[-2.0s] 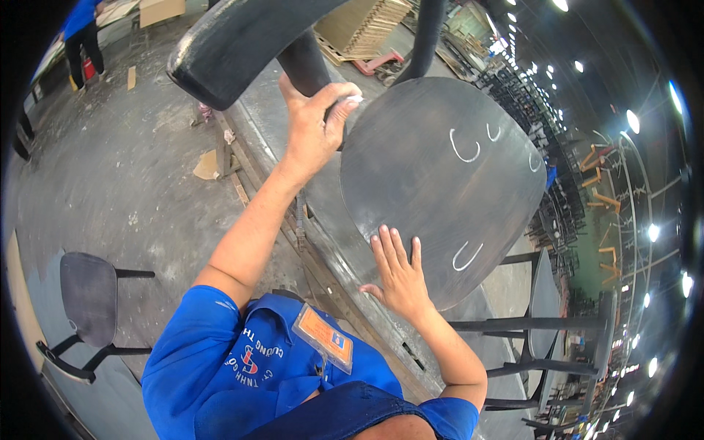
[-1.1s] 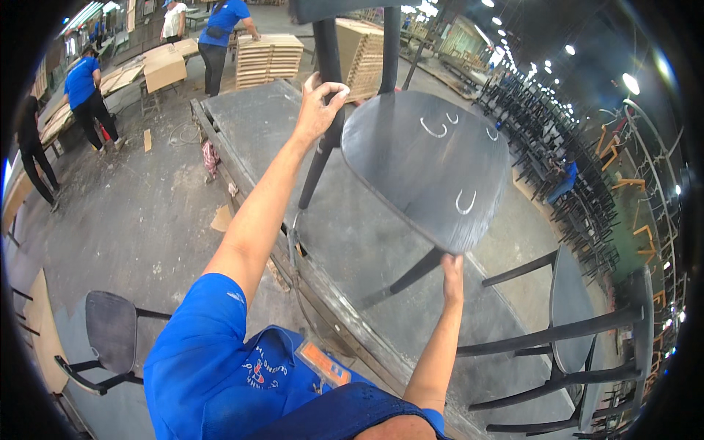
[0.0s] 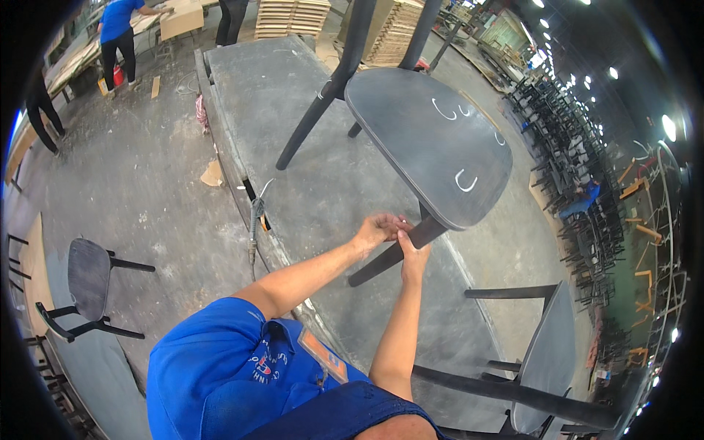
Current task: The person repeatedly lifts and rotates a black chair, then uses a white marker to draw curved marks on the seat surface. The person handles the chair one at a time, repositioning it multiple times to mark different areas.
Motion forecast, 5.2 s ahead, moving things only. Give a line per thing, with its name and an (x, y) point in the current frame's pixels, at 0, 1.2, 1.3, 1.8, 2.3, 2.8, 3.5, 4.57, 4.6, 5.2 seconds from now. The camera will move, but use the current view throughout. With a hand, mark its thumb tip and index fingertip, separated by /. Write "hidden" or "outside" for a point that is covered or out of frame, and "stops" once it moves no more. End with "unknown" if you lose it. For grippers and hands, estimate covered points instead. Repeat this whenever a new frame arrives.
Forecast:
air blow gun with hose: (257, 208) (271, 139) (304, 164) (388, 76) (460, 86) (342, 72) outside (236, 193) (236, 191) (251, 202)
left hand: (399, 227)/(402, 226) (273, 153)/(271, 144) (298, 169)/(290, 144) (402, 84)/(373, 66) (469, 103)/(448, 76) (345, 78)/(318, 68) outside (246, 194)/(238, 199) (247, 194)/(239, 199) (292, 203)/(289, 189)
right hand: (398, 233)/(399, 225) (395, 228)/(401, 224) (393, 226)/(400, 224) (392, 222)/(399, 220) (394, 227)/(400, 222) (395, 226)/(403, 221) (390, 220)/(397, 222) (396, 225)/(402, 217) (397, 226)/(403, 218) (392, 230)/(400, 219)

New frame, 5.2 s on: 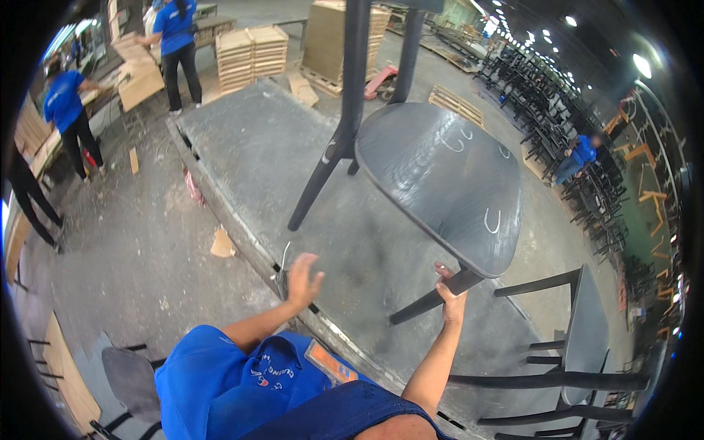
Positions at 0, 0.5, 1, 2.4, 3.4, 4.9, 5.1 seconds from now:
black wooden chair with chalk marks: (438, 181) (437, 182) (433, 182) (438, 181) (430, 173) (289, 281) (316, 260)
left hand: (324, 275)/(317, 261) (426, 270)/(429, 266) (412, 273)/(413, 268) (376, 8)/(379, 1) (446, 33)/(446, 26) (115, 164)/(125, 151) (114, 176)/(122, 160)
right hand: (437, 286)/(439, 271) (422, 281)/(426, 275) (415, 283)/(421, 275) (411, 281)/(413, 272) (419, 292)/(427, 283) (422, 393)/(457, 377) (284, 367)/(301, 356)

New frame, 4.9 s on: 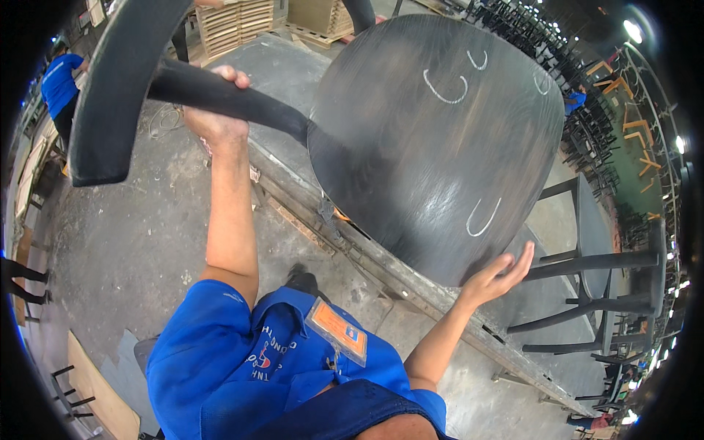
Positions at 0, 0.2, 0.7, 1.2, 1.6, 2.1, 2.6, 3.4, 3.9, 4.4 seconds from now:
black wooden chair with chalk marks: (435, 143) (426, 142) (397, 121) (353, 101) (310, 72) (350, 109) (394, 142) (375, 128) (377, 121) (376, 118)
white chalk marker: hidden hidden (173, 92) (167, 101) (166, 115) (165, 132) (147, 149) (146, 122) hidden hidden
left hand: (183, 81)/(199, 66) (179, 96)/(192, 78) (157, 116)/(184, 84) (161, 134)/(186, 94) (169, 147)/(185, 114) (165, 156)/(181, 126) (142, 163)/(156, 141) (147, 135)/(155, 119) (146, 126)/(153, 114) (148, 119)/(165, 104)
right hand: (507, 253)/(524, 241) (382, 265)/(405, 243) (307, 227)/(345, 205) (331, 252)/(390, 260) (281, 179)/(318, 133) (422, 109)/(443, 96) (519, 176)/(550, 155) (468, 183)/(532, 155) (454, 173)/(527, 146) (453, 166)/(517, 132)

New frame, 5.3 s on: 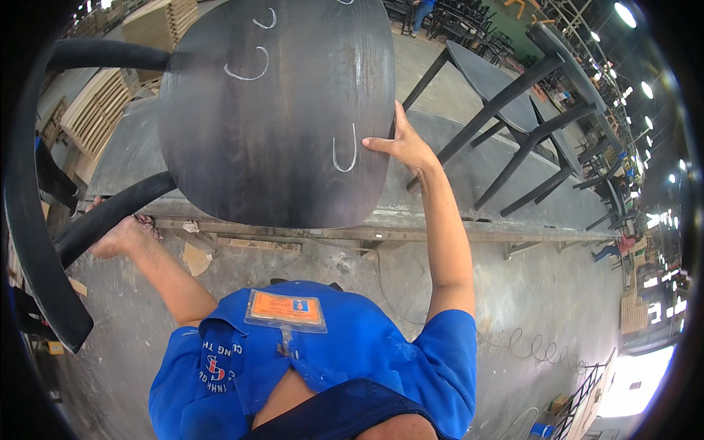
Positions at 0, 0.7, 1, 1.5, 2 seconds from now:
black wooden chair with chalk marks: (277, 110) (248, 100) (237, 99) (200, 107) (226, 161)
white chalk marker: hidden (71, 224) (69, 226) (72, 239) (106, 283)
left hand: (83, 233)/(86, 212) (73, 234)/(76, 218) (71, 239)/(74, 217) (74, 244)/(74, 228) (109, 291)/(107, 277)
right hand: (363, 145)/(383, 99) (355, 143)/(370, 100) (350, 143)/(370, 99) (366, 48)/(370, 42) (405, 30)/(371, 32)

